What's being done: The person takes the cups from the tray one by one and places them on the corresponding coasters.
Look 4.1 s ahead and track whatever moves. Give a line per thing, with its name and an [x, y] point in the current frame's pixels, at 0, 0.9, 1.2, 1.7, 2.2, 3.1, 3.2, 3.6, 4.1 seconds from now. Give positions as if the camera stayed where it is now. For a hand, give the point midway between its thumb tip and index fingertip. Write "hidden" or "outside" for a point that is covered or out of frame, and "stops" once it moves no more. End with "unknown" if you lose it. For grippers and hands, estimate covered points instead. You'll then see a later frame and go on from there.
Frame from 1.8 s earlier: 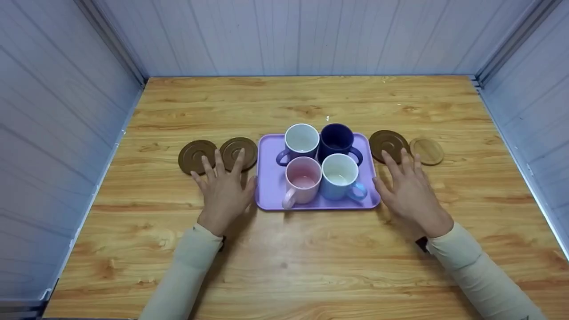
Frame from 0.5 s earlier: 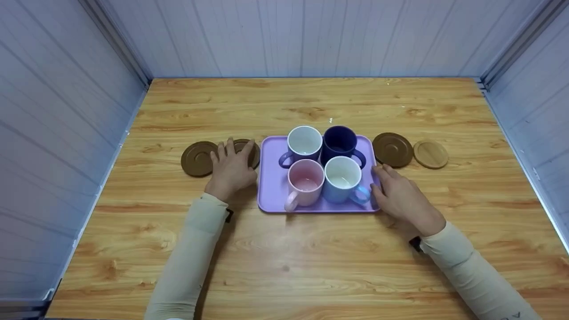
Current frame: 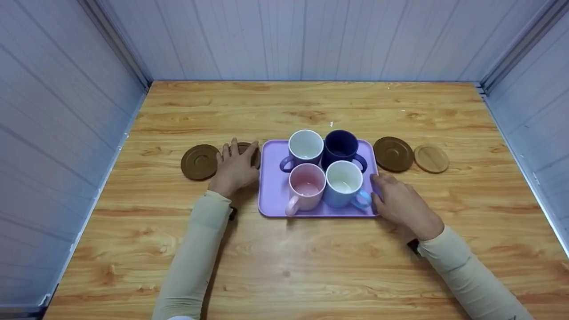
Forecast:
dark brown round coaster: [242, 158] [242, 157] [242, 151] [244, 138] [251, 128] [268, 121] [270, 120] [276, 120] [278, 120]
left hand: [254, 150] [253, 152] [252, 146] [252, 134] [261, 124] [276, 117] [279, 118] [286, 118] [288, 116]

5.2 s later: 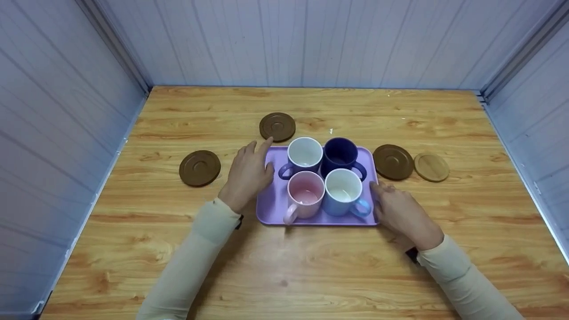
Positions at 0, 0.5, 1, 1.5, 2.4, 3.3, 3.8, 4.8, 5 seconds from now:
left hand: [268, 148] [269, 172] [265, 183] stops
right hand: [370, 190] [371, 191] [370, 190] [370, 191] [372, 191] [378, 157] stops

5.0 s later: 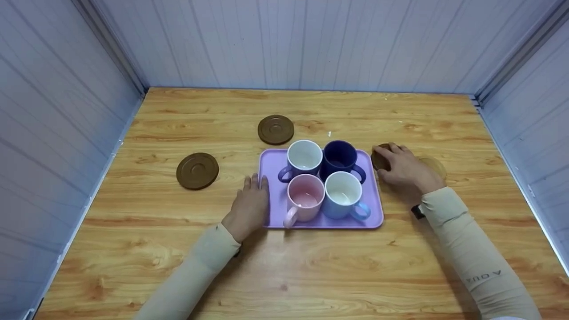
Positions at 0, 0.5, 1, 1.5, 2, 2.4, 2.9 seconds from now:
dark brown round coaster: [391, 159] [387, 148] [382, 140] [374, 134] [359, 130] [353, 129] [352, 131]
right hand: [373, 157] [370, 144] [366, 136] [358, 131] [344, 128] [337, 128] [336, 128]

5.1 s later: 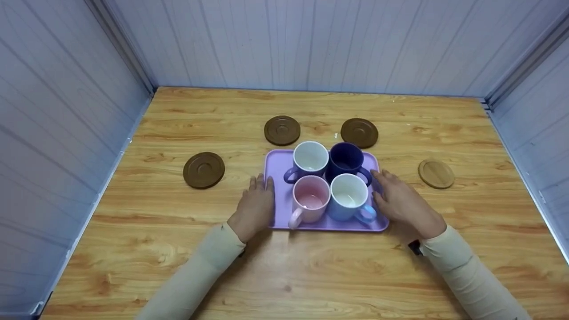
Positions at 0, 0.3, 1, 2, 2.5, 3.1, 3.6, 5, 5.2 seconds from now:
dark brown round coaster: [204, 170] [204, 170] [204, 170] [204, 170] [204, 169] [205, 168] [207, 166] [223, 138] [225, 134]
left hand: [266, 186] [266, 187] [266, 186] [227, 150] [218, 155] [217, 159] [220, 155] [235, 130] [235, 128]

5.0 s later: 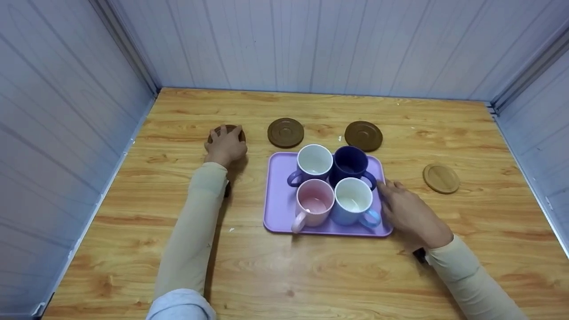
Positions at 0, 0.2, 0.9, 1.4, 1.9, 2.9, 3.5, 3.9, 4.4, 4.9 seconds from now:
left hand: [239, 132] [239, 130] [240, 125] [241, 124] [240, 112] [269, 163] [272, 187] stops
right hand: [377, 188] [377, 188] [377, 188] [378, 189] [377, 189] [377, 188] [377, 188] [376, 189] [377, 188] [411, 169]

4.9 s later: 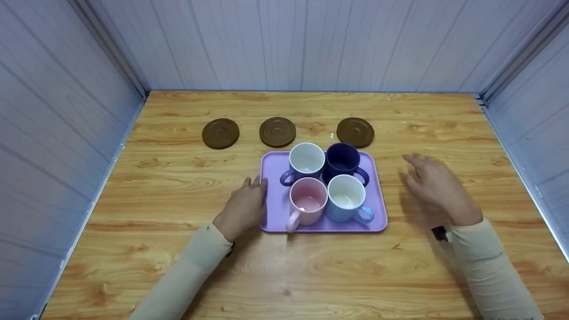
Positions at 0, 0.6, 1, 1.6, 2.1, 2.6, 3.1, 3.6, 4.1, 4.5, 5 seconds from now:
light wooden round coaster: [433, 171] [433, 172] [432, 171] [430, 165] [424, 151] [419, 138] [416, 133] stops
right hand: [403, 164] [414, 162] [414, 162] [414, 160] [407, 146] [403, 135] [400, 127] [399, 125] [403, 119] [405, 117] [384, 158]

